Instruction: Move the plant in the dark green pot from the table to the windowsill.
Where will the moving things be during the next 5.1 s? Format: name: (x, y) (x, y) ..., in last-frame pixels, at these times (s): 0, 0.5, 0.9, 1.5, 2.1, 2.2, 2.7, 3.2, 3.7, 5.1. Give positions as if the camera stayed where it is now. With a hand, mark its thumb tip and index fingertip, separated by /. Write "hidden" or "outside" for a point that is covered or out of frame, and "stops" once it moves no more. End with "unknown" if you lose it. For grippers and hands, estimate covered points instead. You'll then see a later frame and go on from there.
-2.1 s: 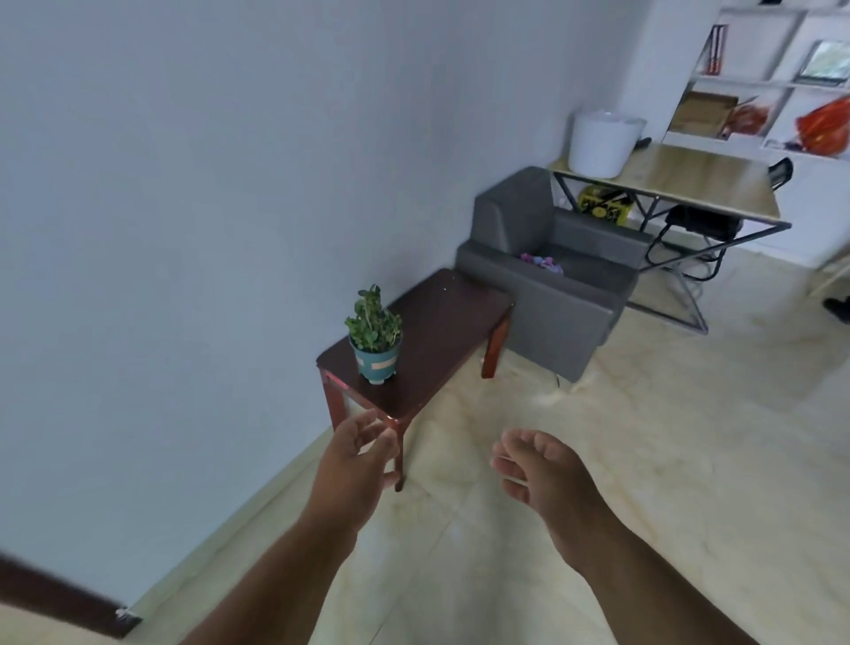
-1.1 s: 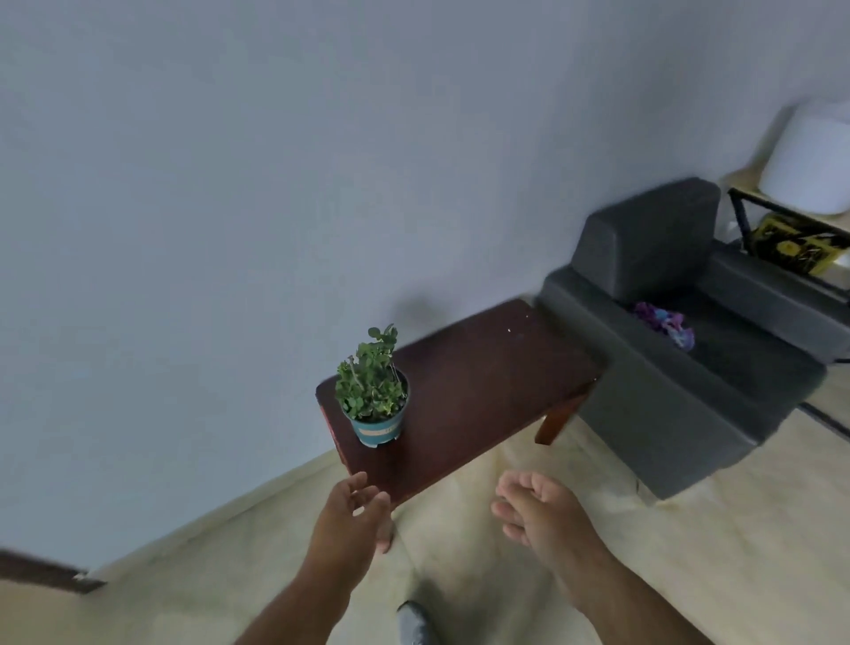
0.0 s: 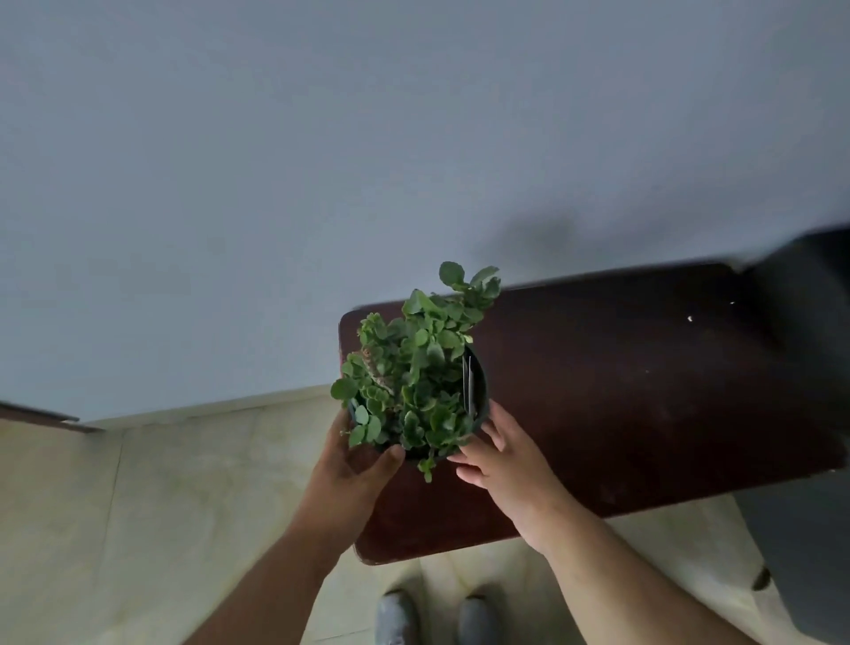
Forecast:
leafy plant in dark green pot: (418, 392) (402, 374) outside hidden hidden hidden hidden hidden hidden outside
left hand: (404, 452)/(375, 399) (391, 454)/(328, 389) unknown
right hand: (453, 432)/(461, 390) (450, 421)/(449, 366) (88, 590)/outside unknown

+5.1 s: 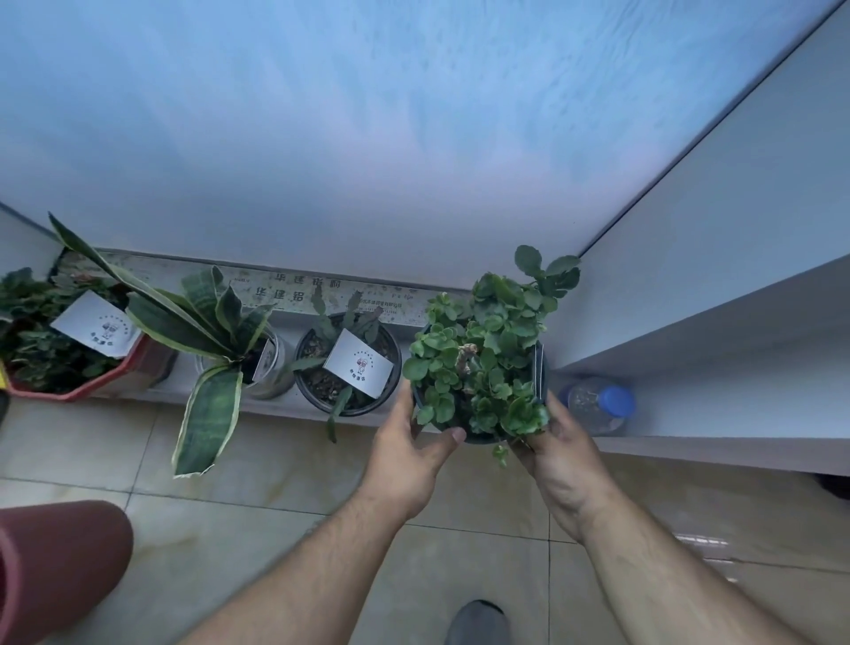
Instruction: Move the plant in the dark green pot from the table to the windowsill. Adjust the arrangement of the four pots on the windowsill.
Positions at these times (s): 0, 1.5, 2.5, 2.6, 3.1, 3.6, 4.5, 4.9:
leafy plant in dark green pot: (481, 372) (448, 383) stops
succulent in red octagonal pot: (73, 335) (73, 335) (80, 344) (76, 343) (85, 343) (81, 341) (74, 343) outside
white label with creased bottom: (98, 324) (98, 324) (93, 354) (90, 354) (86, 365) (76, 363) (63, 366) (13, 385)
left hand: (460, 430)/(428, 373) outside outside/(6, 356) (7, 370)/(11, 360) (12, 375)/(8, 355) (15, 374)/(7, 351) (17, 375)/(10, 353) outside
right hand: (503, 410)/(506, 377) (79, 414)/(111, 397) (97, 391)/(107, 394) (94, 374)/(110, 378) (112, 378)/(117, 393) (117, 375)/(121, 383) (101, 382)/(97, 395) (11, 401)/(21, 419)

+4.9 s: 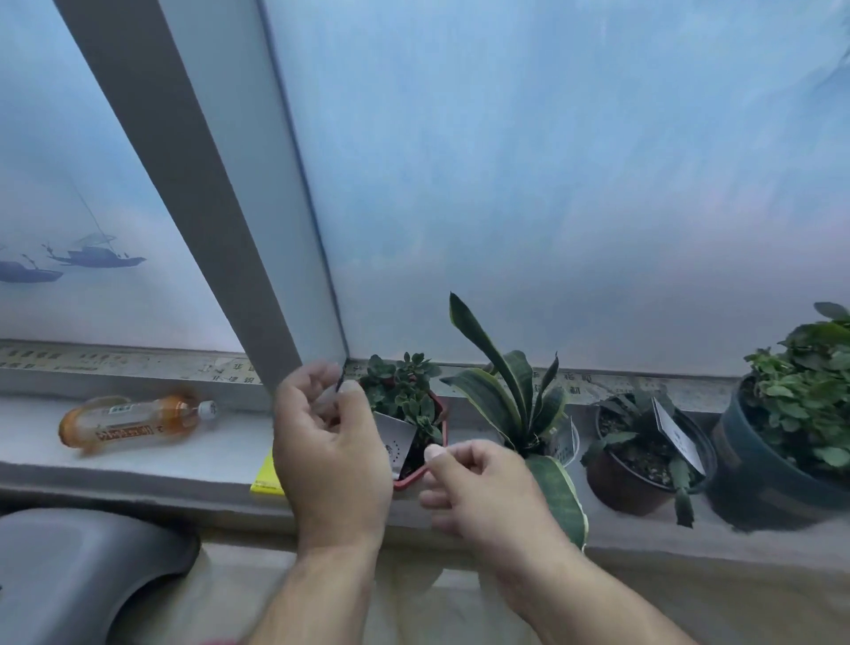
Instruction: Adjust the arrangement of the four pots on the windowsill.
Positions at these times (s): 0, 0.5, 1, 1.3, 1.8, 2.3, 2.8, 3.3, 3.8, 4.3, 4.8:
small white printed label: hidden hidden hidden hidden (561, 453) (555, 462) (543, 456) (531, 455) stops
left hand: (349, 380)/(337, 362) (523, 442)/(510, 429) (507, 439)/(487, 433) (511, 437)/(506, 427) (519, 484)/(520, 465) (519, 498)/(511, 480) (525, 482)/(526, 466) (522, 479)/(522, 455) (488, 455)/(488, 461) (507, 480)/(505, 445) (589, 493)/(593, 482)
right hand: (435, 441)/(436, 463) (675, 467)/(666, 474) (574, 408)/(562, 416) (571, 397)/(578, 442) (579, 399)/(597, 435) (575, 396)/(571, 446) (573, 396)/(572, 433) (575, 405)/(567, 453) (569, 405)/(571, 453) (571, 410)/(574, 451) (618, 417)/(617, 437)

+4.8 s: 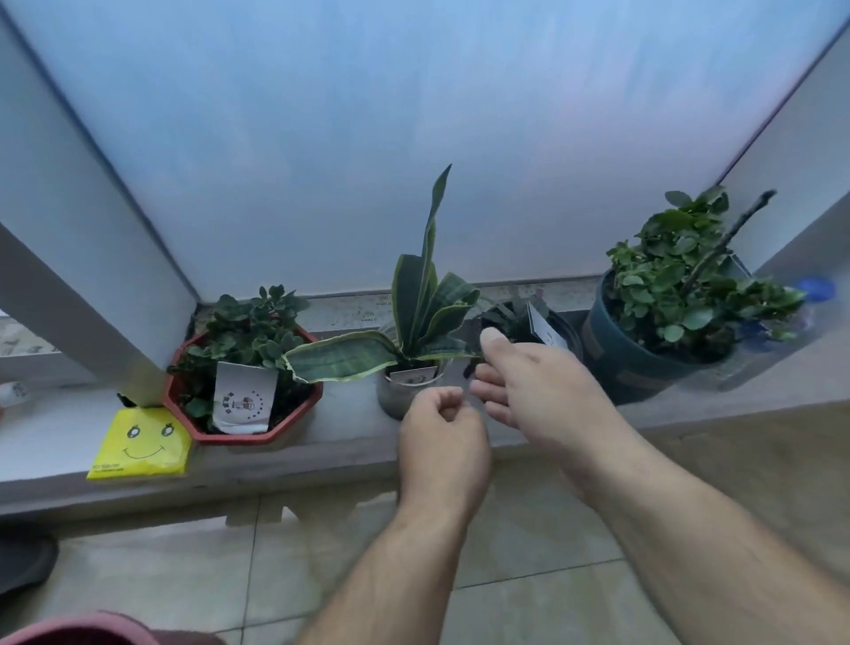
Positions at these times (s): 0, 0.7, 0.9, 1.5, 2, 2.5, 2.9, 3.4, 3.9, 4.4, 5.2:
small cactus in brown pot: (531, 335) (531, 335) (531, 335) (531, 335) (531, 355) (542, 358) (541, 358) (539, 355) (541, 354) (547, 353) (562, 353)
white rectangular printed label: (546, 328) (546, 328) (546, 328) (546, 328) (541, 340) (549, 349) (542, 353) (539, 352) (538, 350) (544, 351) (546, 350)
left hand: (464, 407)/(469, 395) (505, 385)/(481, 369) (494, 380)/(477, 368) (517, 397)/(506, 387) (510, 369)/(508, 363) (535, 360)/(499, 362) (505, 373)/(480, 355) (505, 369)/(502, 369) (500, 366)/(499, 377) (510, 370)/(509, 381) (675, 357)/(629, 320)
right hand: (479, 326)/(486, 347) (621, 384)/(612, 400) (591, 360)/(606, 386) (604, 366)/(606, 383) (570, 375)/(561, 367) (579, 368)/(576, 373) (583, 363)/(577, 370) (571, 374)/(567, 381) (573, 374)/(569, 378) (578, 371)/(574, 374) (738, 331)/(716, 319)

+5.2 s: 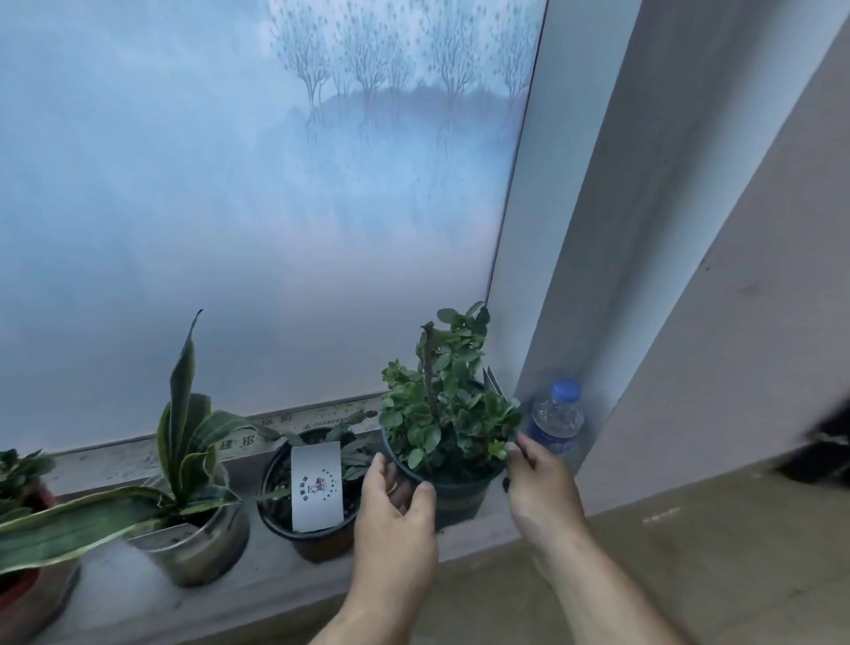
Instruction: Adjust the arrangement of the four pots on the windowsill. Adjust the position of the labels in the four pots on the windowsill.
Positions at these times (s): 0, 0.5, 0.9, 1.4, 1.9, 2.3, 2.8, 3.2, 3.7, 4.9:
left hand: (429, 481)/(397, 443) (410, 467)/(406, 430) (420, 474)/(398, 432) (421, 475)/(400, 429) (416, 472)/(389, 435) (414, 472)/(384, 435) (415, 474)/(386, 437) (309, 473)/(309, 462) outside outside
right hand: (506, 440)/(487, 430) (484, 474)/(487, 489) (497, 455)/(488, 470) (508, 441)/(500, 456) (499, 451)/(494, 462) (498, 454)/(493, 463) (500, 457)/(495, 466) (373, 470)/(360, 492) outside outside

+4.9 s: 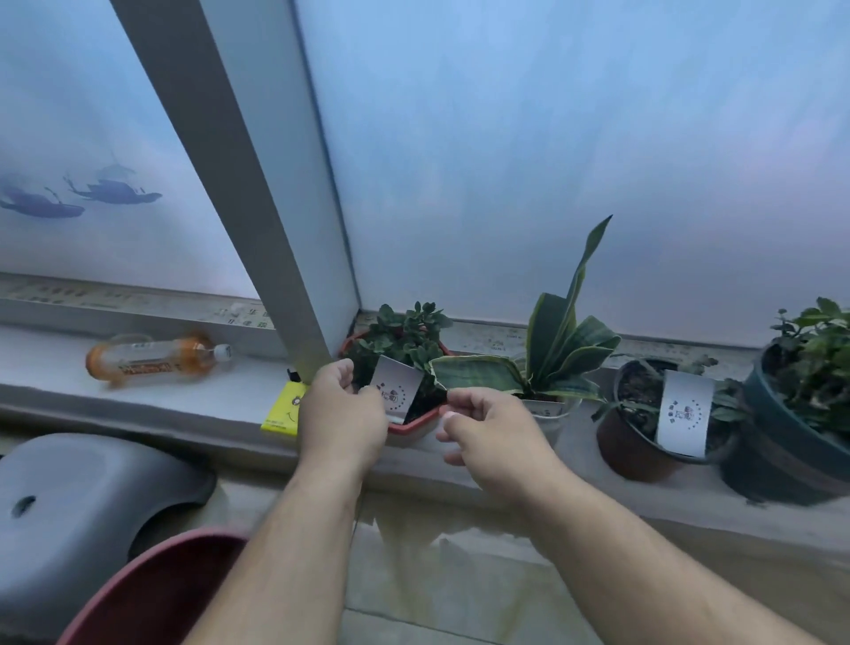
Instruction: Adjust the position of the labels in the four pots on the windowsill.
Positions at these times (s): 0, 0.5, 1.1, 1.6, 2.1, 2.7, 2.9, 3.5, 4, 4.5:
small white printed label: (545, 408) (545, 408) (545, 408) (545, 408) (542, 409) (537, 410) (535, 410) (528, 412) (511, 406) (511, 406)
left hand: (367, 387)/(349, 356) (381, 411)/(384, 370) (372, 415)/(383, 379) (485, 388)/(489, 373) (536, 425)/(524, 383) (529, 420)/(523, 382) (527, 421)/(519, 378) (518, 419)/(511, 380) (625, 424)/(639, 389) (663, 442)/(677, 404)
right hand: (448, 415)/(439, 395) (401, 427)/(386, 402) (409, 425)/(388, 405) (570, 438)/(558, 412) (581, 446)/(578, 394) (580, 444)/(572, 390) (579, 447)/(567, 395) (577, 449)/(566, 398) (719, 438)/(710, 415) (730, 453)/(710, 439)

